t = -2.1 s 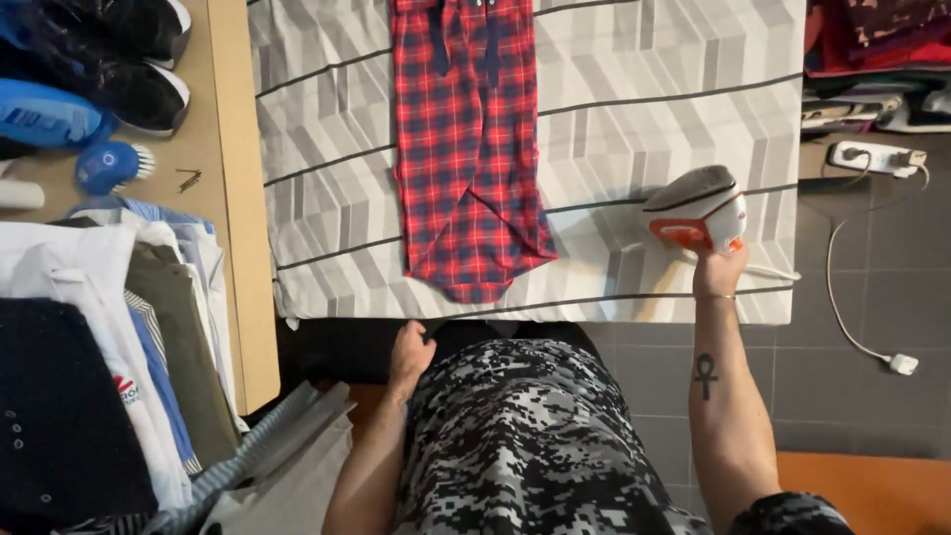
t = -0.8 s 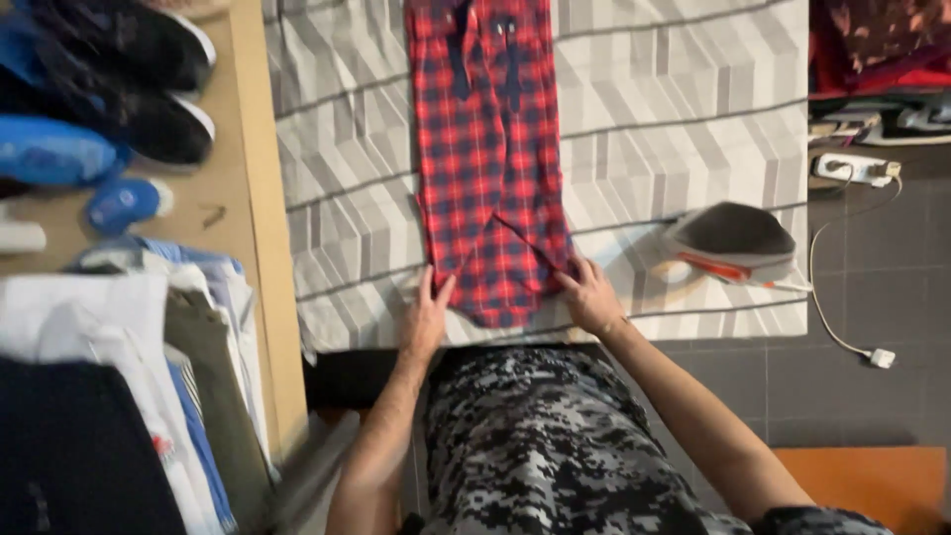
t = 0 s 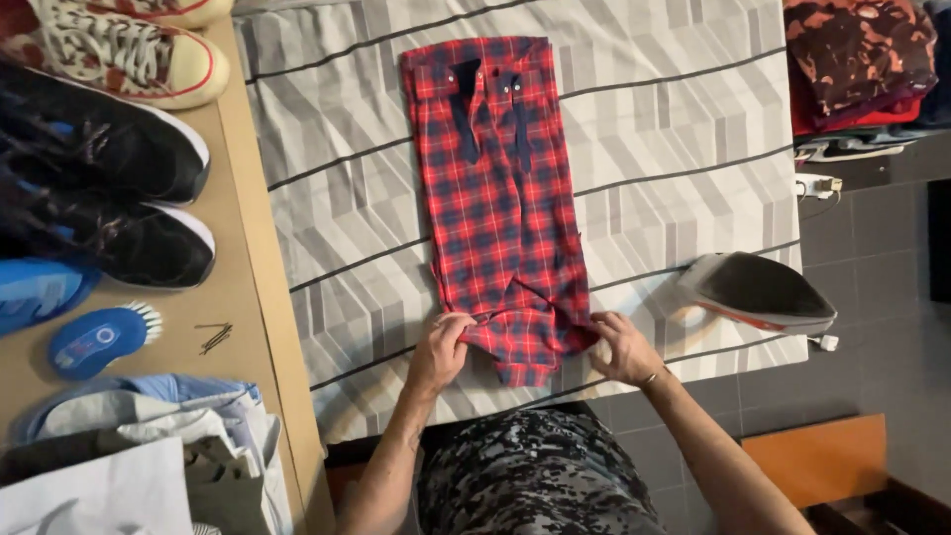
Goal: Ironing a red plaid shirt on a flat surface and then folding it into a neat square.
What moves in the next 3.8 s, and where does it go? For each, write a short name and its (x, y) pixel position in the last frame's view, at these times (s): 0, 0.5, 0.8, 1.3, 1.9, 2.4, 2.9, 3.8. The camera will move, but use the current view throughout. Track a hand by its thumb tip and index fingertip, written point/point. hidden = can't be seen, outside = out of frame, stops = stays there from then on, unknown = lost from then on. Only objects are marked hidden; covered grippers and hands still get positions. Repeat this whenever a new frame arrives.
red plaid shirt: (498, 205) (503, 202) (499, 156) (486, 127) (483, 122) (486, 110) (490, 111) (498, 100)
left hand: (459, 340)/(475, 326) (471, 338)/(485, 331) (435, 144)/(434, 145) (420, 82)/(414, 79) (408, 64)/(404, 62) (433, 197)/(417, 191) (440, 200)/(438, 205) (423, 120)/(419, 104)
right hand: (591, 352)/(588, 334) (598, 331)/(598, 330) (609, 128)/(609, 136) (550, 74)/(555, 72) (551, 59)/(555, 53) (561, 177)/(566, 167) (573, 175)/(572, 178) (608, 90)/(617, 87)

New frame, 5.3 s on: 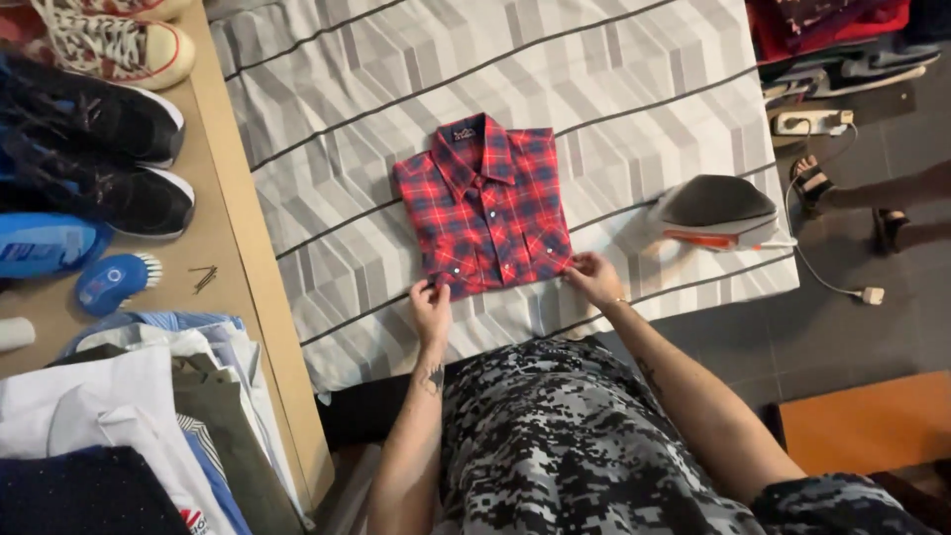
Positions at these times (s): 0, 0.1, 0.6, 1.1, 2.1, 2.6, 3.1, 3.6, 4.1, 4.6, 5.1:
left hand: (449, 282)/(428, 279) (446, 280)/(427, 277) (435, 255)/(425, 265) (412, 172)/(398, 171) (416, 171)/(405, 167) (464, 207)/(451, 179) (485, 201)/(478, 183) (494, 173)/(488, 157) (484, 166)/(482, 163) (459, 196)/(443, 165) (458, 188)/(437, 154)
right hand: (562, 269)/(572, 257) (561, 264)/(571, 254) (563, 261)/(567, 257) (548, 165)/(568, 155) (550, 141)/(556, 137) (506, 211)/(516, 174) (496, 212)/(498, 180) (478, 261)/(477, 224) (477, 277)/(476, 235) (512, 239)/(525, 200) (498, 184)/(515, 142)

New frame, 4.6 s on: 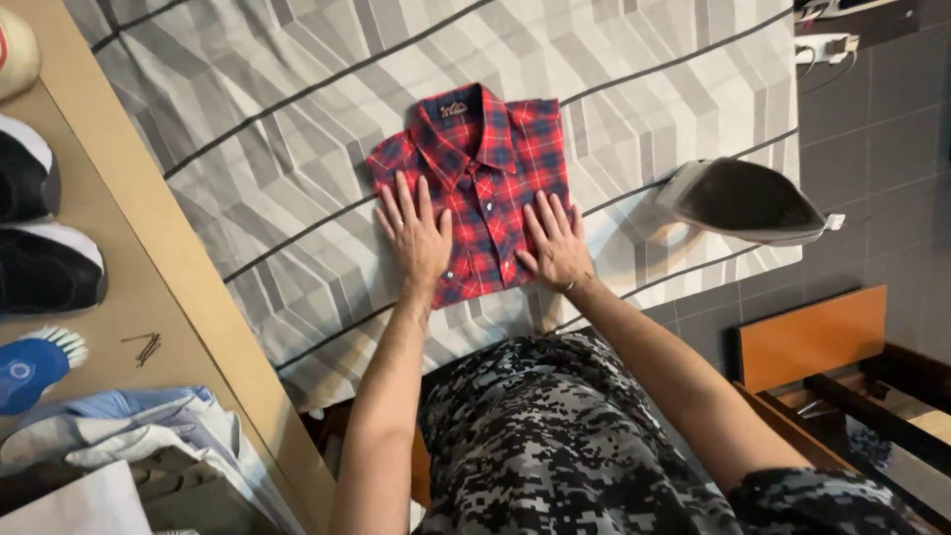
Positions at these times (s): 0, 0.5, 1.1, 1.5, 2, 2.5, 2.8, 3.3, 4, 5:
white and orange steam iron: (743, 202) (743, 202) (743, 202) (743, 202) (733, 202) (597, 271) (565, 245) (552, 187) (542, 176) (525, 151)
left hand: (450, 210)/(427, 176) (445, 194)/(416, 156) (512, 236)/(504, 197) (514, 247)/(503, 200) (525, 312)/(526, 275) (517, 314)/(516, 281) (507, 303)/(514, 277) (505, 309)/(513, 282) (503, 316)/(511, 285) (503, 321)/(512, 291)
right hand: (513, 251)/(525, 205) (492, 187)/(510, 133) (521, 277)/(528, 234) (626, 306)/(640, 271) (728, 230)/(744, 220) (592, 250)/(606, 271) (562, 219)/(571, 248) (545, 164)/(564, 171) (531, 150)/(557, 153) (516, 126)/(538, 127)

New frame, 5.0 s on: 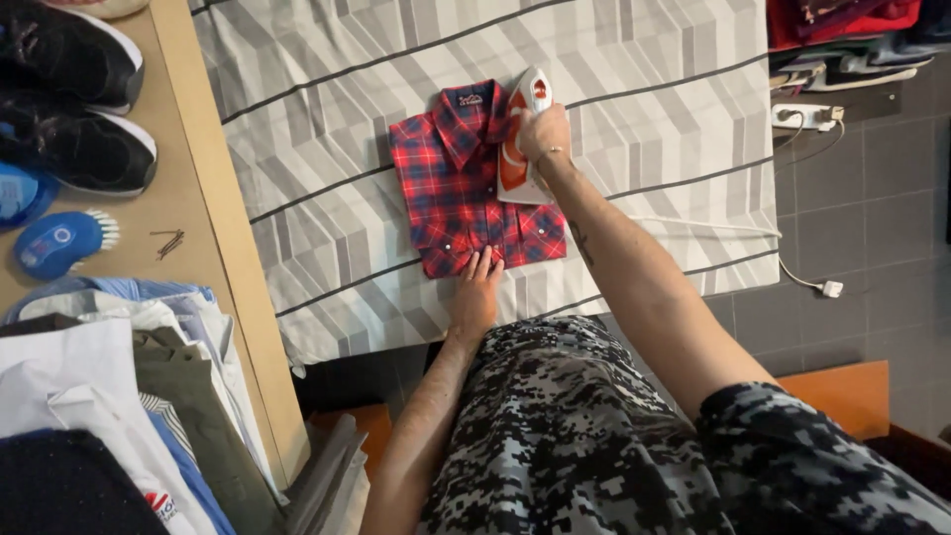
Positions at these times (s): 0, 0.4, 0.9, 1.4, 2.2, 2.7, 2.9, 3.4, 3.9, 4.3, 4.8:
white and orange steam iron: (528, 137) (535, 144) (600, 110) (577, 209) (580, 153) (537, 235) (540, 233) (569, 275) (564, 189) (563, 193) (600, 175)
left hand: (489, 292)/(500, 265) (495, 287)/(504, 262) (490, 292)/(505, 262) (492, 301)/(504, 264) (495, 296)/(506, 263) (481, 296)/(492, 270) (474, 291)/(481, 256) (466, 281)/(476, 254) (469, 288)/(475, 257) stops
right hand: (523, 114)/(542, 120) (534, 119)/(551, 125) (603, 100)/(623, 102) (566, 204)/(579, 186) (574, 144)/(598, 139) (537, 234)/(551, 207) (529, 238)/(544, 209) (561, 276)/(573, 240) (558, 187)/(574, 157) (562, 192)/(575, 156) (595, 173)/(603, 136)

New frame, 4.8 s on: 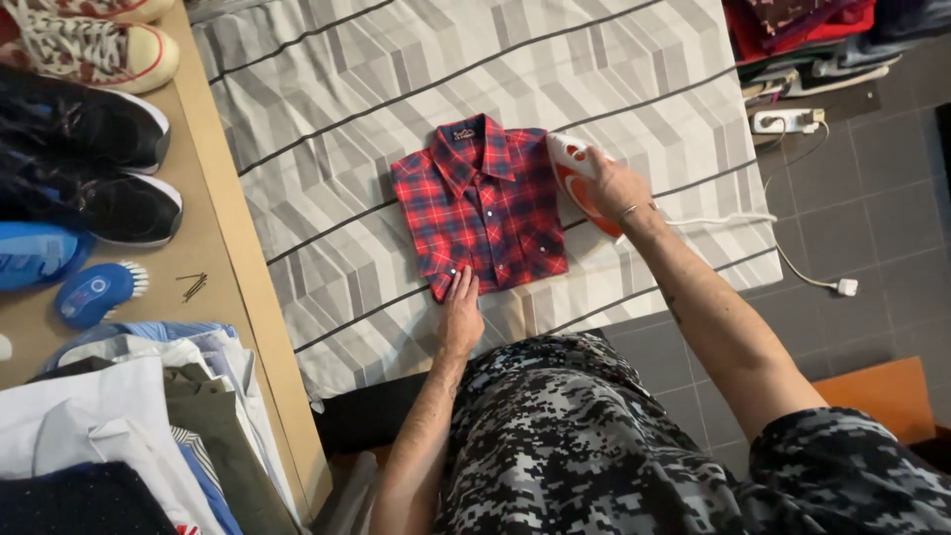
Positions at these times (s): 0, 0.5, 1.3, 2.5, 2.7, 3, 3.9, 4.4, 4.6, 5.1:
white and orange steam iron: (587, 183) (568, 193) (441, 216) (411, 185) (413, 181) (425, 206) (497, 267) (468, 234) (464, 231) (421, 219)
left hand: (473, 309)/(477, 278) (451, 307)/(448, 282) (452, 299)/(443, 293) (447, 301)/(436, 297) stops
right hand: (583, 183)/(586, 148) (571, 192)/(582, 167) (436, 211)/(446, 187) (403, 184)/(418, 151) (401, 182)/(418, 152) (412, 204)/(429, 178) (499, 258)/(501, 242) (466, 231)/(480, 217) (459, 225)/(474, 210) (413, 218)/(425, 197)

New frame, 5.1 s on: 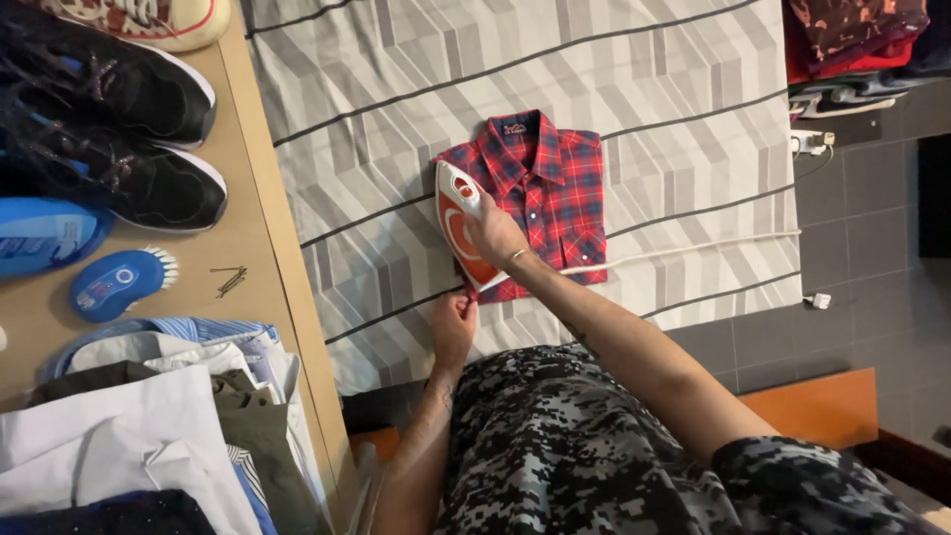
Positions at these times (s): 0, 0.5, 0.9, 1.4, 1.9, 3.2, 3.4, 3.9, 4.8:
white and orange steam iron: (470, 223) (461, 193) (598, 224) (604, 278) (595, 280) (524, 282) (497, 246) (466, 191) (806, 211)
left hand: (475, 305)/(464, 302) (466, 305)/(460, 305) (460, 253)/(459, 252) (524, 182)/(523, 171) (519, 165)/(520, 167) (442, 288)/(448, 280) (443, 308)/(445, 301) (433, 306)/(438, 299) (428, 302)/(436, 300)
right hand: (463, 222)/(474, 200) (454, 195)/(468, 171) (600, 236)/(613, 202) (603, 293)/(610, 262) (581, 293)/(591, 268) (517, 287)/(533, 256) (492, 250)/(506, 216) (449, 187)/(472, 154) (836, 225)/(851, 209)

